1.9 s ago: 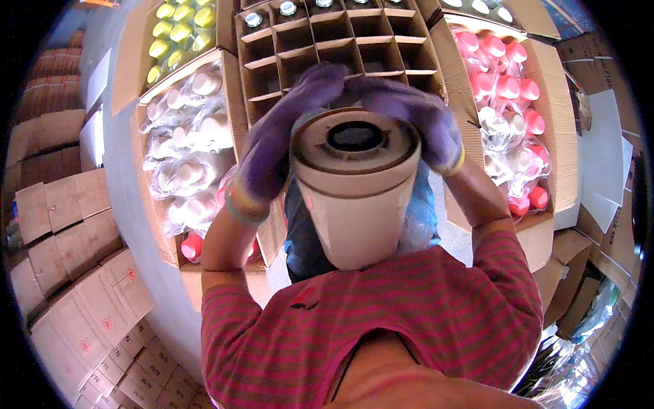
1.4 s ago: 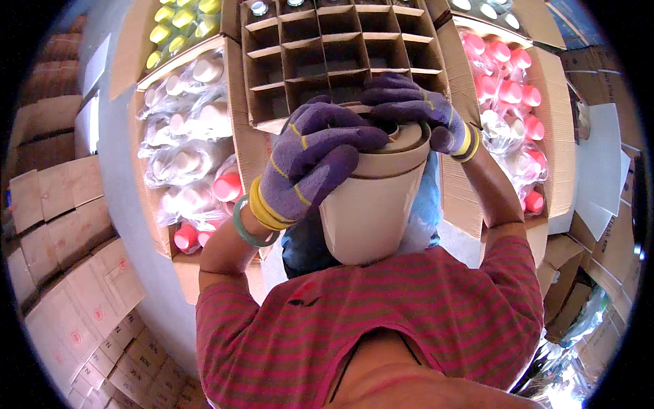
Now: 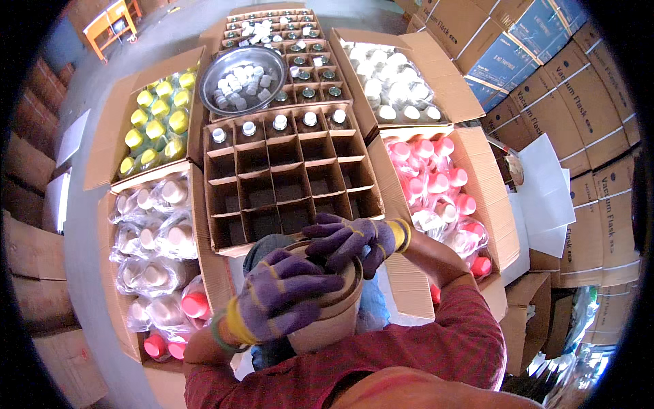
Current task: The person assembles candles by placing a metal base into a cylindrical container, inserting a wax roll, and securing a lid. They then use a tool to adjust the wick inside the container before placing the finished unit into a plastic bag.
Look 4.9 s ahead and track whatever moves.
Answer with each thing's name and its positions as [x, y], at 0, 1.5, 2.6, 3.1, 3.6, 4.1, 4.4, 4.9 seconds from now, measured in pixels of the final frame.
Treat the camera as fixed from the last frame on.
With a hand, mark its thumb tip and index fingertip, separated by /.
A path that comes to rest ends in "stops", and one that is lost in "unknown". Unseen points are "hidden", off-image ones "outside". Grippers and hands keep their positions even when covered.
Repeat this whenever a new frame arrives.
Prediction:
beige vacuum flask with black base plug: [325, 302] [315, 309] [314, 304] [328, 311] [362, 320] [362, 329] stops
two-pronged metal wrench: hidden hidden hidden [432, 207] [390, 287] [381, 298] [379, 294] [372, 289]
left hand: [309, 304]/[322, 291] [291, 273]/[294, 277] [284, 299]/[275, 263] [315, 304]/[309, 279] [376, 350]/[380, 327] [371, 362]/[374, 344] [376, 365]/[380, 347] [370, 365]/[375, 349]
right hand: [364, 288]/[326, 276] [362, 284]/[316, 263] [401, 227]/[412, 214] [426, 198]/[422, 198] [368, 269]/[379, 271] [357, 289]/[373, 283] [358, 284]/[371, 283] [358, 301]/[370, 280]

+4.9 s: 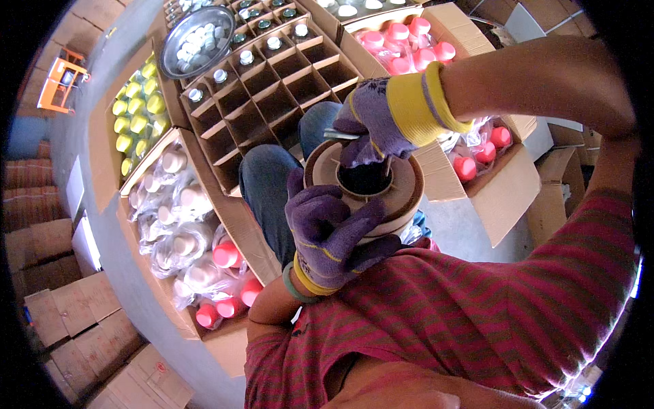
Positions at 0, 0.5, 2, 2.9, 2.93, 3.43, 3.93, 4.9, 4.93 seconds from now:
beige vacuum flask with black base plug: [366, 194] [366, 207] [345, 192] [337, 194] [336, 193] [329, 188] [318, 188] [321, 192] [325, 187]
two-pronged metal wrench: [363, 146] [361, 181] [348, 104] [309, 68] [320, 56] hidden hidden hidden hidden
left hand: [391, 240]/[382, 208] [369, 246]/[366, 224] [325, 216]/[312, 189] [318, 215]/[301, 189] [318, 216]/[301, 189] [303, 209]/[290, 192] [242, 169]/[248, 156] [263, 141]/[257, 110] [257, 142]/[250, 112]
right hand: [350, 161]/[359, 139] [375, 178]/[367, 166] [330, 94]/[319, 90] [335, 63]/[313, 57] [338, 50]/[319, 41] [404, 87]/[407, 84] [379, 149]/[324, 130] [344, 149]/[313, 143] [342, 133]/[309, 126]

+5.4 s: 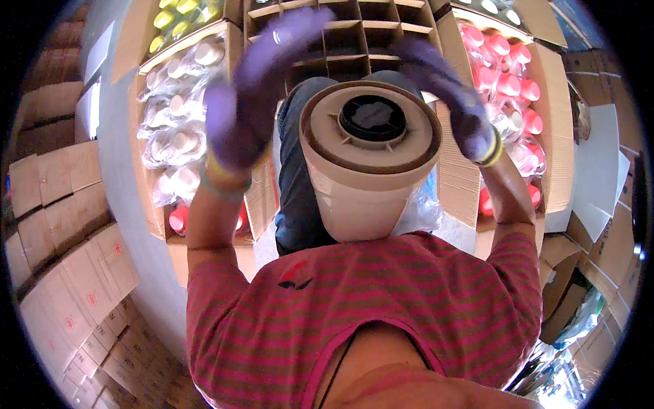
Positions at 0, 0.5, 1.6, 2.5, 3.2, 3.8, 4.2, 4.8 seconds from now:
beige vacuum flask with black base plug: [368, 162] [366, 161] [377, 187] [370, 198] [390, 214] [383, 235] [384, 205] [407, 206]
two-pronged metal wrench: hidden hidden [412, 124] [379, 177] [401, 174] [378, 179] [406, 177] [447, 153]
left hand: [254, 73]/[324, 26] [322, 108]/[345, 110] [332, 154]/[342, 147] [342, 241]/[337, 172] [352, 265]/[359, 200] [329, 271]/[346, 217] [366, 236]/[361, 174] [403, 241]/[397, 192]
right hand: [450, 127]/[398, 79] [454, 67]/[457, 40] [459, 141]/[431, 129] [405, 168]/[388, 154] [444, 196]/[419, 179] [413, 233]/[381, 229] [412, 178]/[415, 152] [457, 173]/[455, 145]

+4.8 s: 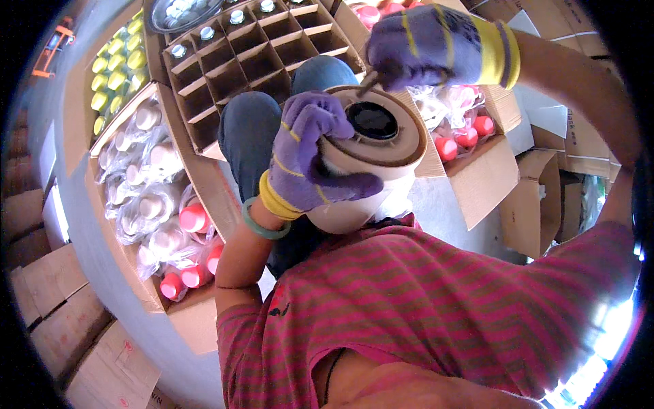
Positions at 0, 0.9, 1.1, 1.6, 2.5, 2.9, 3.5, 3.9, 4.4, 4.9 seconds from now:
beige vacuum flask with black base plug: [366, 162] [361, 161] [367, 161] [362, 174] [364, 163] [341, 153] [333, 134] [316, 131] [305, 136] [305, 136]
two-pronged metal wrench: [368, 82] [368, 95] [372, 93] [351, 88] [369, 89] hidden hidden hidden hidden hidden
clear plastic bag: [396, 202] [396, 202] [396, 202] [396, 202] [396, 202] [396, 202] [396, 202] [406, 45] [292, 19] [276, 30]
left hand: [373, 186]/[343, 135] [375, 161]/[345, 121] [390, 163]/[360, 126] [341, 223]/[330, 162] [385, 146]/[358, 115] [329, 132]/[309, 111] [276, 97]/[288, 95] [248, 97]/[265, 90] [259, 26]/[252, 18] [236, 108]/[235, 86]
right hand: [384, 93]/[372, 74] [351, 103]/[346, 89] [356, 99]/[368, 91] [397, 134]/[381, 119] [366, 90]/[355, 76] [395, 58]/[392, 51] [388, 104]/[383, 96] [408, 44]/[402, 32] [327, 8]/[321, 4] [341, 76]/[337, 63]

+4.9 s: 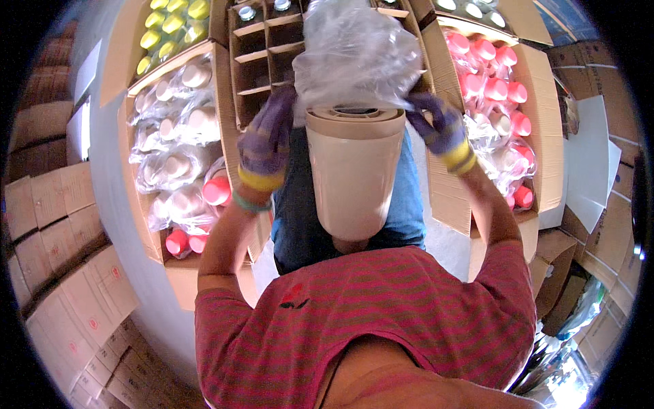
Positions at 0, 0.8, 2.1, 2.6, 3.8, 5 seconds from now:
beige vacuum flask with black base plug: [354, 176] [265, 137] [208, 158] [205, 160] [205, 160] hidden
clear plastic bag: [358, 59] [216, 170] [204, 164] [203, 162] [203, 162] hidden
beige vacuum flask with gold ring and cap: hidden [161, 216] [161, 216] [147, 183] [334, 100] [354, 172]
clear plastic bag: hidden [163, 220] [163, 220] [138, 192] [358, 120] [338, 128]
left hand: [287, 117]/[293, 93] [262, 206]/[227, 165] [184, 142]/[178, 135] [158, 163]/[159, 165] [326, 184]/[198, 139] [284, 83]/[294, 70]
right hand: [407, 113]/[409, 97] [361, 124]/[344, 99] [225, 180]/[218, 167] [265, 173]/[250, 157] [420, 155]/[416, 107] [416, 172]/[412, 144]

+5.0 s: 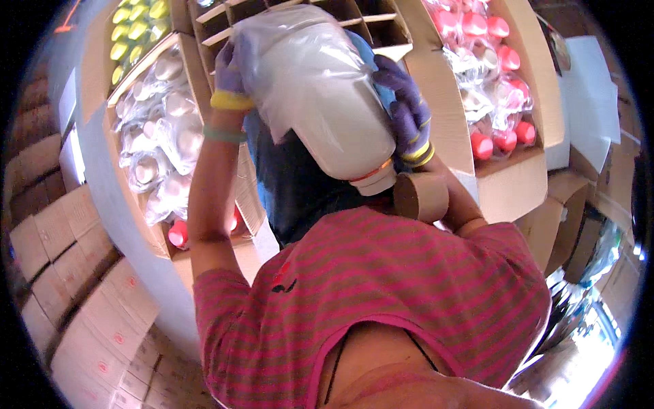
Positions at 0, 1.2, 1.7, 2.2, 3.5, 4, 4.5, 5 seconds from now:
beige vacuum flask with gold ring and cap: [327, 112] [293, 177] [292, 144] [275, 142] [273, 100] [253, 90] [242, 117] [304, 90]
clear plastic bag: [291, 63] [233, 175] [236, 183] [236, 179] [246, 155] [236, 145] [222, 136] [277, 47]
left hand: [241, 45]/[250, 33] [223, 205]/[214, 191] [230, 203]/[222, 190] [226, 197]/[221, 183] [219, 185]/[216, 169] [224, 172]/[209, 163] [186, 170]/[185, 153] [250, 22]/[258, 6]
right hand: [394, 100]/[383, 72] [406, 66]/[394, 54] [379, 10]/outside [319, 19]/[325, 12] [303, 45]/[298, 17] outside [294, 58]/[278, 22] [344, 170]/[349, 139]

